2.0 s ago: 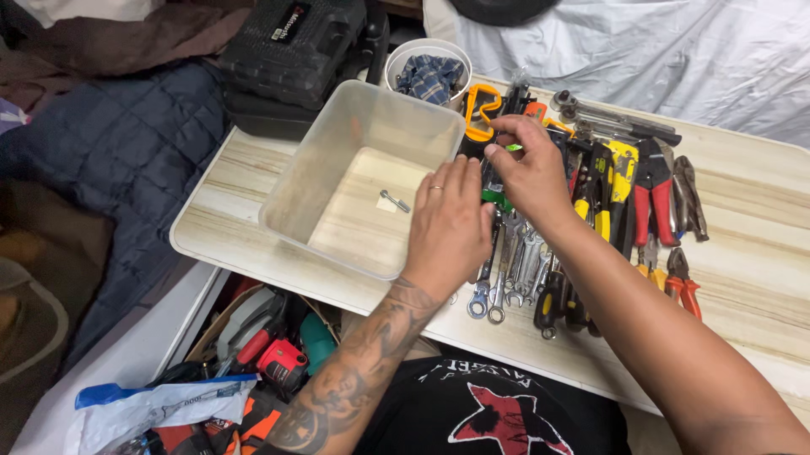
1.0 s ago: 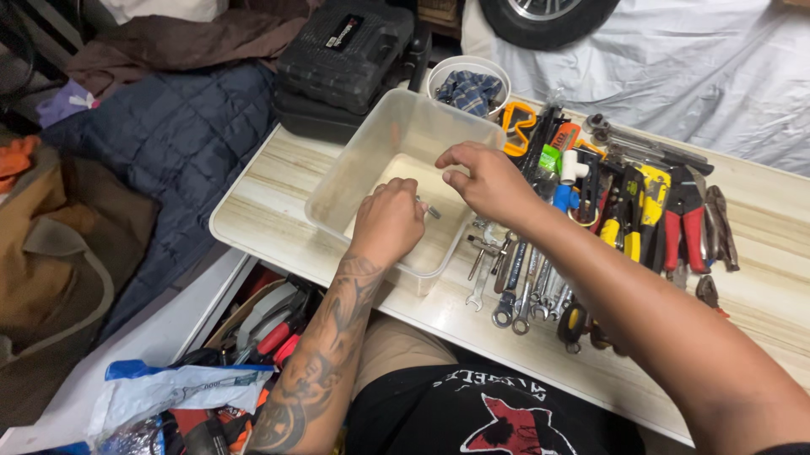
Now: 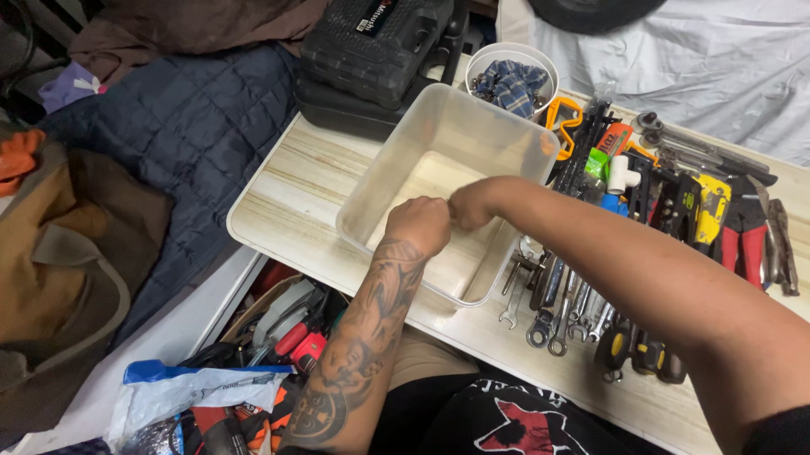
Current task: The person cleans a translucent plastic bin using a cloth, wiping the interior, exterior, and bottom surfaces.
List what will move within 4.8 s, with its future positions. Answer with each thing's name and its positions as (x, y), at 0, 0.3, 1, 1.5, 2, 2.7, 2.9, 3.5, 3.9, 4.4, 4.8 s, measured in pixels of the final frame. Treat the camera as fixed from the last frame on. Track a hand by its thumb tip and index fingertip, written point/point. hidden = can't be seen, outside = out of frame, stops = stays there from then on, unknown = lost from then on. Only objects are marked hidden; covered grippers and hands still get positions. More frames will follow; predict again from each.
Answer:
silver metal bolt: hidden hidden hidden (457, 187) (519, 152) (589, 237) (584, 252) (563, 252) (566, 252) hidden hidden
left hand: (434, 221)/(439, 220) (435, 223)/(438, 223) (438, 224)/(438, 225) (458, 200)/(445, 179) (527, 171)/(520, 121) (593, 251)/(595, 220) (578, 261)/(584, 247) (558, 277)/(558, 266) (565, 274)/(563, 261) (625, 245)/(620, 218) (577, 207)/(572, 179)
right hand: (462, 229)/(461, 223) (465, 235)/(466, 225) (465, 241)/(464, 223) (468, 197)/(450, 182) (541, 169)/(515, 147) (593, 220)/(593, 222) (592, 234)/(592, 238) (582, 253)/(574, 253) (578, 245)/(582, 245) (620, 213)/(631, 196) (593, 194)/(602, 171)

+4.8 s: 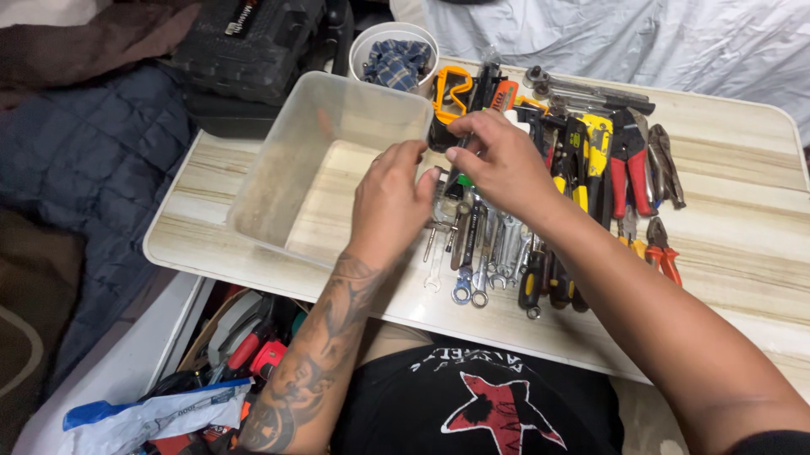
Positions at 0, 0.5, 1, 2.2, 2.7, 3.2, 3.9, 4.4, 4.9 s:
translucent plastic bin: (332, 171) (332, 171) (332, 171) (332, 171) (332, 171) (332, 171) (332, 171) (332, 171) (343, 184)
blue plaid cloth: (396, 63) (396, 63) (396, 63) (396, 63) (396, 63) (396, 63) (394, 53) outside (356, 175)
left hand: (434, 170)/(422, 145) (348, 193)/(347, 177) (357, 223)/(360, 220) (371, 188)/(364, 177) (491, 244)/(488, 215) (479, 199)/(479, 176) (401, 82)/(395, 67) (363, 35)/(354, 5) (272, 182)/(253, 159)
right hand: (450, 155)/(455, 132) (377, 163)/(376, 153) (386, 190)/(395, 186) (377, 133)/(374, 122) (502, 204)/(504, 202) (474, 150)/(479, 148) (412, 78)/(407, 63) outside (361, 175)/(343, 153)

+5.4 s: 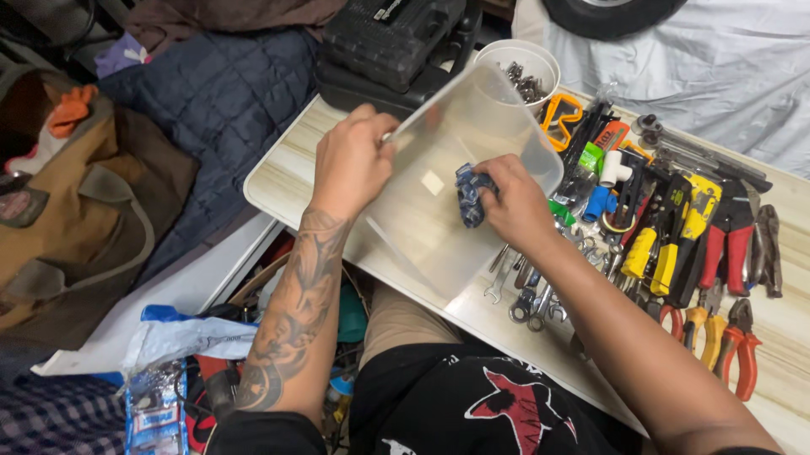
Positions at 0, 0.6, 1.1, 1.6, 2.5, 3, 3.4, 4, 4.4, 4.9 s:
translucent plastic bin: (453, 183) (458, 181) (466, 183) (447, 185) (463, 192) (462, 201) (477, 202) (462, 207) (473, 209) (469, 212)
blue plaid cloth: (471, 195) (409, 229) (398, 239) (440, 158) (379, 183) (430, 175) (414, 190) (448, 183) (403, 244) (465, 171)
left hand: (389, 143)/(398, 132) (381, 167)/(420, 125) (395, 166)/(428, 128) (354, 197)/(367, 148) (359, 201)/(382, 156) (363, 200)/(387, 156) (397, 172)/(397, 157) (388, 176)/(425, 138) (395, 186)/(433, 145) (397, 182)/(434, 146)
right hand: (481, 192)/(476, 172) (410, 262)/(412, 223) (406, 267)/(406, 242) (446, 165)/(463, 137) (374, 226)/(362, 195) (430, 178)/(436, 126) (415, 219)/(399, 180) (447, 181)/(453, 145) (416, 253)/(407, 234) (471, 201)/(473, 160)

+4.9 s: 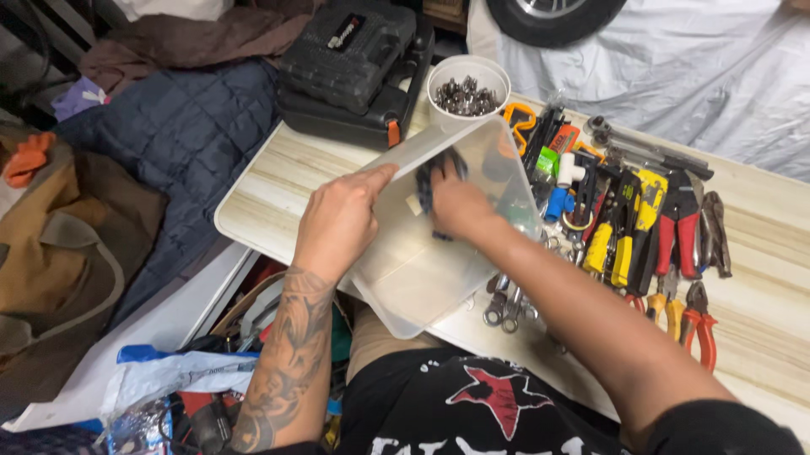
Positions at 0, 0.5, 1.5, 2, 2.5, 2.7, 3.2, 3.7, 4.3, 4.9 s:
translucent plastic bin: (437, 225) (438, 223) (407, 200) (404, 200) (405, 196) stops
blue plaid cloth: (433, 183) (392, 211) (414, 220) (403, 203) (338, 232) (362, 186) (403, 131) (404, 160) (413, 194) (423, 265)
left hand: (359, 203)/(392, 166) (368, 206)/(393, 167) (332, 181)/(340, 169) (335, 170)/(341, 163) (325, 158)/(335, 174) (326, 160)/(334, 177) (331, 162)/(334, 177) (330, 162)/(331, 176) (332, 166)/(335, 173) (333, 160)/(329, 180)
right hand: (440, 213)/(439, 173) (392, 221)/(382, 185) (380, 238)/(391, 213) (409, 183)/(414, 172) (328, 214)/(327, 210) (375, 152)/(373, 152) (402, 162)/(400, 149) (411, 204)/(401, 176) (420, 224)/(426, 219) (411, 271)/(395, 258)

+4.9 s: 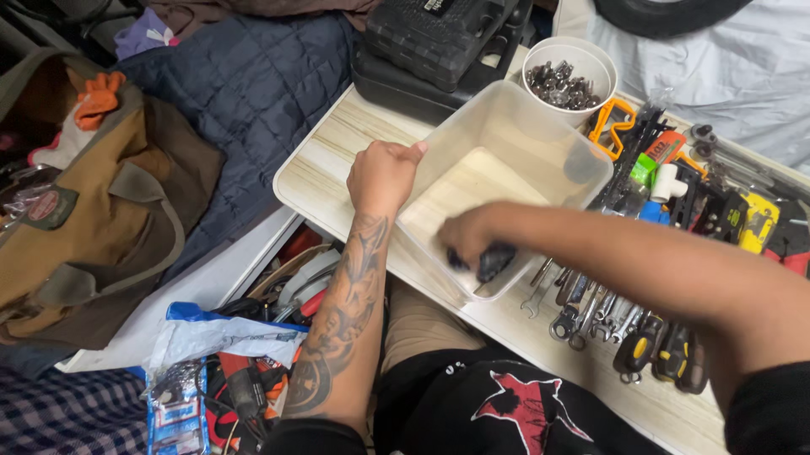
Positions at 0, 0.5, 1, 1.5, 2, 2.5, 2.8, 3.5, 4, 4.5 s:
blue plaid cloth: (487, 260) (412, 201) (434, 247) (431, 239) (454, 275) (476, 279) (510, 225) (512, 228) (466, 216) (546, 182)
left hand: (425, 144)/(414, 163) (375, 134)/(393, 142) (387, 157)/(397, 153) (397, 158)/(395, 154) (393, 153)/(391, 150) (395, 158)/(396, 154) (395, 153)/(396, 150) (398, 152)/(401, 146) (528, 253)/(493, 267) (538, 252)/(500, 277)
right hand: (475, 265)/(457, 248) (423, 170)/(416, 165) (417, 239)/(391, 232) (408, 210)/(393, 208) (462, 276)/(461, 272) (460, 295)/(454, 293) (524, 225)/(536, 219) (540, 218)/(545, 215) (516, 241)/(500, 241) (579, 182)/(583, 174)

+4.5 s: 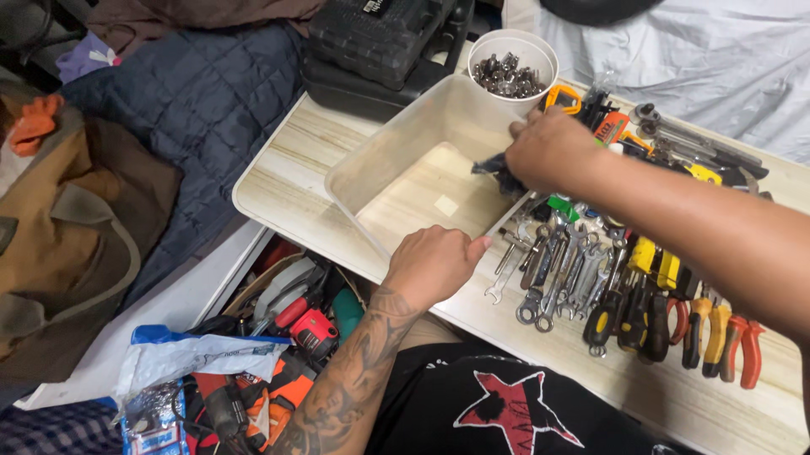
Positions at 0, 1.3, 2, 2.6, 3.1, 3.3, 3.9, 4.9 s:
blue plaid cloth: (499, 172) (436, 138) (397, 182) (436, 172) (447, 218) (439, 224) (476, 159) (442, 185)
right hand: (529, 169)/(532, 161) (455, 155)/(453, 135) (417, 211)/(427, 198) (445, 201)/(444, 171) (456, 225)/(451, 230) (453, 250)/(456, 255) (502, 152)/(504, 141) (454, 167)/(453, 148)

